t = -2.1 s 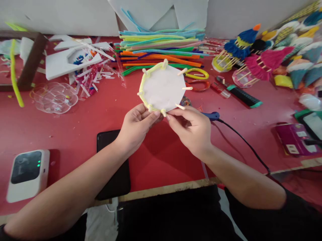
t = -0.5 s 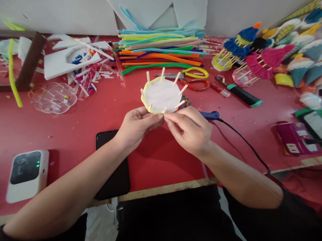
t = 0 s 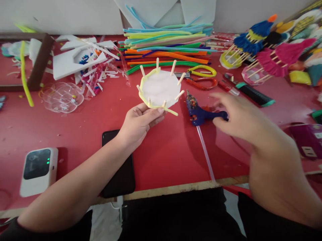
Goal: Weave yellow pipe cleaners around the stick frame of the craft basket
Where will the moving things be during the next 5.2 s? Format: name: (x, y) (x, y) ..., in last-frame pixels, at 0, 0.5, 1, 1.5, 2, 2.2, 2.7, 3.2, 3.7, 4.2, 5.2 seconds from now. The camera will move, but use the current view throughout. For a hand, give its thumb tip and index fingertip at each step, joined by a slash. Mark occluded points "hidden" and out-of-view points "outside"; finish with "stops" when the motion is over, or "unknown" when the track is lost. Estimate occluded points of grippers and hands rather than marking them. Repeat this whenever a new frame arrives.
white basket base with sticks and yellow trim: (160, 89) (152, 81) (157, 82) (157, 83) (158, 82) (157, 83) (157, 83) (157, 82) (156, 82) (154, 82) (172, 93)
blue hot glue gun: (198, 114) (232, 118) (206, 123) (208, 121) (209, 122) (210, 122) (214, 119) (215, 118) (216, 116) (188, 120) (186, 123)
left hand: (166, 109)/(162, 109) (161, 105)/(154, 105) (164, 109)/(157, 106) (164, 110)/(157, 106) (164, 111)/(159, 104) (165, 110)/(159, 105) (165, 110)/(159, 105) (165, 110)/(159, 104) (164, 109)/(158, 104) (163, 106)/(157, 106) (174, 113)/(169, 114)
right hand: (214, 117)/(206, 96) (206, 122)/(207, 114) (200, 127)/(199, 126) (202, 126)/(201, 127) (203, 128)/(206, 129) (203, 127)/(207, 129) (206, 125)/(208, 126) unknown

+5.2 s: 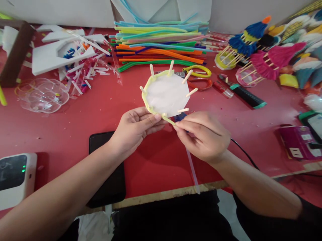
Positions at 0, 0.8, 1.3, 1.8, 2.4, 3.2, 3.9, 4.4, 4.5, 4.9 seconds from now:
white basket base with sticks and yellow trim: (166, 94) (169, 91) (172, 91) (176, 90) (178, 90) (176, 91) (174, 92) (165, 85) stops
left hand: (168, 116)/(162, 116) (171, 116)/(169, 112) (173, 119)/(168, 111) (178, 126)/(174, 113) (177, 124)/(172, 113) (177, 122)/(173, 112) (178, 124)/(173, 115) (171, 120)/(166, 106) (170, 119)/(165, 104) (167, 118)/(166, 103)
right hand: (178, 126)/(172, 130) (182, 116)/(186, 122) (178, 117)/(178, 120) (178, 119)/(181, 126) (172, 124)/(174, 131) (172, 124)/(172, 129) (174, 123)/(173, 132) (185, 117)/(182, 127) (185, 118)/(187, 131) (181, 121)/(190, 119)

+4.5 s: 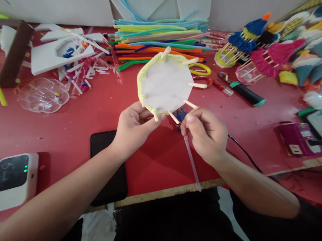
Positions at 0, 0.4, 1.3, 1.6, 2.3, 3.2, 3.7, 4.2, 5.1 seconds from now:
white basket base with sticks and yellow trim: (166, 83) (165, 85) (148, 84) (144, 81) (129, 78) (131, 81) (131, 81) (127, 80) (151, 86)
blue hot glue gun: (181, 117) (181, 117) (189, 121) (209, 113) (214, 111) stops
long yellow pipe cleaner: hidden hidden hidden hidden hidden (149, 32) outside (171, 34) (191, 158)
left hand: (171, 117)/(166, 102) (168, 117)/(166, 101) (153, 108)/(150, 103) (154, 106)/(147, 102) (143, 101)/(136, 95) (143, 100)/(136, 97) (142, 101)/(136, 100) (141, 100)/(135, 98) (158, 112)/(154, 105)
right hand: (186, 116)/(188, 129) (182, 119)/(191, 117) (209, 125)/(200, 118) (231, 111)/(216, 108) (159, 23)/(152, 27) (132, 31)/(130, 27) outside unknown

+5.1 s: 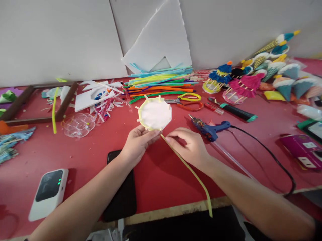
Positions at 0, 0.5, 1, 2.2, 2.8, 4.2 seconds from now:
white basket base with sticks and yellow trim: (155, 114) (163, 119) (163, 119) (151, 116) (151, 115) (155, 116)
blue hot glue gun: (207, 129) (207, 129) (207, 129) (209, 130) (197, 137) (195, 137)
long yellow pipe cleaner: (193, 171) (194, 172) (195, 172) (190, 169) (187, 167) (187, 163)
left hand: (161, 132)/(158, 127) (168, 138)/(166, 129) (171, 138)/(167, 130) (157, 128)/(154, 129) (157, 128)/(153, 131) (161, 130)/(158, 130)
right hand: (167, 139)/(166, 140) (166, 138)/(167, 138) (167, 137)/(168, 140) (225, 132)/(211, 124) (189, 139)/(185, 135) (192, 140)/(195, 142)

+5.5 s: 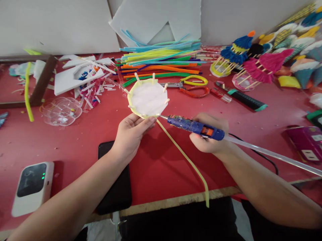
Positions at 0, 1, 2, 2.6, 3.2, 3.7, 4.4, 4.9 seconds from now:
white basket base with sticks and yellow trim: (148, 98) (140, 96) (137, 95) (143, 97) (154, 102) (157, 103) (154, 101) (154, 103)
blue hot glue gun: (195, 127) (193, 116) (187, 121) stops
long yellow pipe cleaner: (188, 157) (185, 156) (181, 151) (186, 131) (191, 136) (192, 135) (190, 133) (192, 136)
left hand: (157, 118)/(152, 118) (152, 115)/(146, 114) (150, 113)/(143, 114) (153, 115)/(148, 114) (162, 119)/(157, 116) (165, 122)/(159, 121) (161, 119)/(157, 121) (160, 118)/(156, 119)
right hand: (192, 130)/(196, 132) (194, 124)/(193, 120) (168, 142)/(167, 147) (178, 129)/(172, 131) (175, 129)/(169, 128) (169, 132)/(163, 128) (175, 129)/(171, 132) (176, 131)/(172, 138)

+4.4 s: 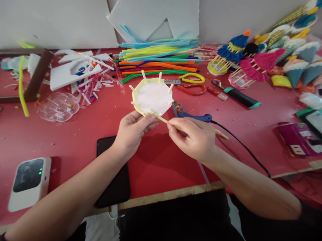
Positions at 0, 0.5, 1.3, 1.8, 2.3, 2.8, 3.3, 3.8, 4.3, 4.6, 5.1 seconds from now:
white basket base with sticks and yellow trim: (152, 97) (152, 99) (154, 95) (160, 98) (159, 96) (159, 97) (156, 97) (156, 99) (155, 97) (157, 98) (159, 98)
long yellow pipe cleaner: (187, 129) (188, 131) (192, 125) (191, 132) (188, 135) (186, 134) (185, 136) (185, 134) (167, 124) (167, 124) (165, 122)
left hand: (159, 115)/(155, 117) (158, 114)/(154, 115) (159, 115)/(155, 111) (165, 121)/(159, 117) (153, 122)/(153, 121) (161, 122)/(158, 119) (160, 118)/(156, 115) (161, 116)/(159, 116) (162, 116)/(159, 114) (163, 118)/(161, 113) (165, 118)/(162, 113)
right hand: (172, 125)/(169, 127) (173, 127)/(169, 134) (174, 118)/(179, 125) (171, 123)/(178, 131) (173, 126)/(169, 127) (168, 130)/(164, 128) (165, 130)/(160, 125) (164, 129)/(159, 125) (170, 126)/(160, 124) (169, 127)/(162, 125) (167, 128)/(161, 125)

